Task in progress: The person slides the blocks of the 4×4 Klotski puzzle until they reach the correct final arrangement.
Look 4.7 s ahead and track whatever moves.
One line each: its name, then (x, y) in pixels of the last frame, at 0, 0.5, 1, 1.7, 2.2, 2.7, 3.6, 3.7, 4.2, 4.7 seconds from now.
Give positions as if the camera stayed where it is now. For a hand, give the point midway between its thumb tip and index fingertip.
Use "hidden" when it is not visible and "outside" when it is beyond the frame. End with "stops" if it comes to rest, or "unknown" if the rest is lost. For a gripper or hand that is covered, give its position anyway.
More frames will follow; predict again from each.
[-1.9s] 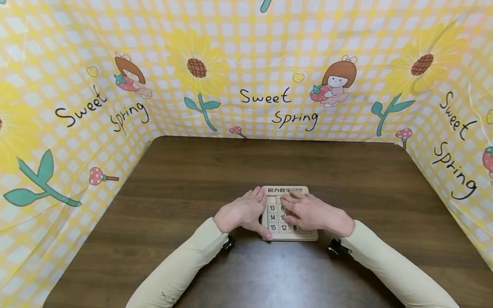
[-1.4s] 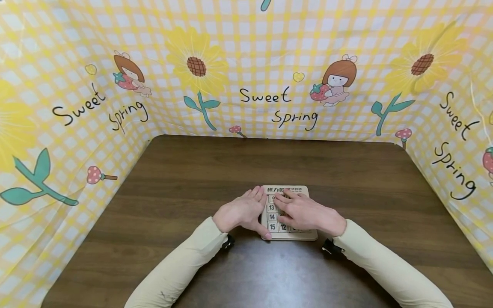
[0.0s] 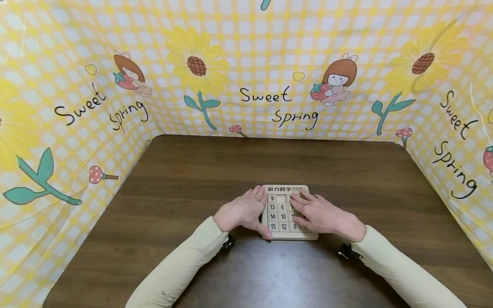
right hand: (282, 209) (278, 209) (274, 209) (294, 208) (290, 208) unknown

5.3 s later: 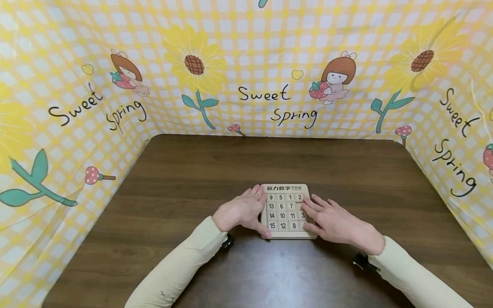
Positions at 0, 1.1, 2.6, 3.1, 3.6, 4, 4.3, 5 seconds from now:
number 4 tile: (304, 226) (304, 226) (304, 226) (304, 225) (303, 217) stops
right hand: (293, 214) (295, 222) (298, 237) (299, 236) (297, 229) (296, 228) (293, 231) (289, 238)

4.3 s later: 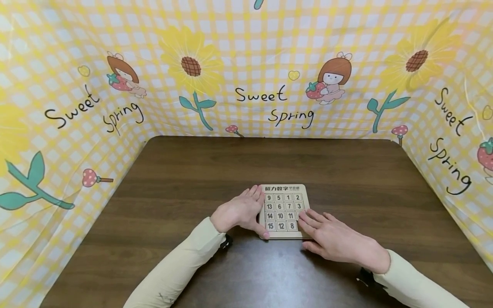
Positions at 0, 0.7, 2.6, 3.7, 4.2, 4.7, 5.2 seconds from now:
number 12 tile: (281, 226) (281, 226) (291, 226) hidden hidden hidden hidden
number 15 tile: (270, 226) (270, 226) (270, 226) (271, 226) (279, 226) stops
right hand: (291, 231) (287, 238) (282, 236) (266, 235) (274, 234) (273, 229) (265, 226)

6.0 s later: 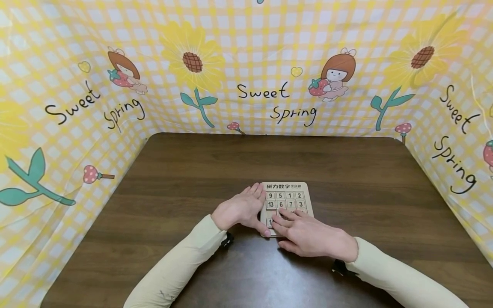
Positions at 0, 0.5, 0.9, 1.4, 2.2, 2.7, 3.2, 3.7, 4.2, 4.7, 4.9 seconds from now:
right hand: (267, 233) (266, 232) (267, 220) (267, 216) (267, 224) (266, 218) (265, 207) (265, 208) (265, 215) (271, 208) (272, 207)

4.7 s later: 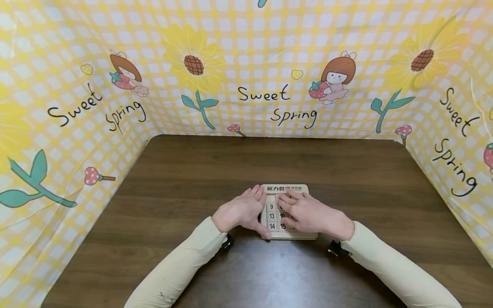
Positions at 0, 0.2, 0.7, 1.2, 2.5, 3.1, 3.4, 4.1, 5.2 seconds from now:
number 5 tile: (281, 198) (280, 198) (274, 197) stops
right hand: (271, 210) (272, 209) (267, 208) (263, 209) (281, 208) (274, 207) (271, 207) (279, 206) (290, 207)

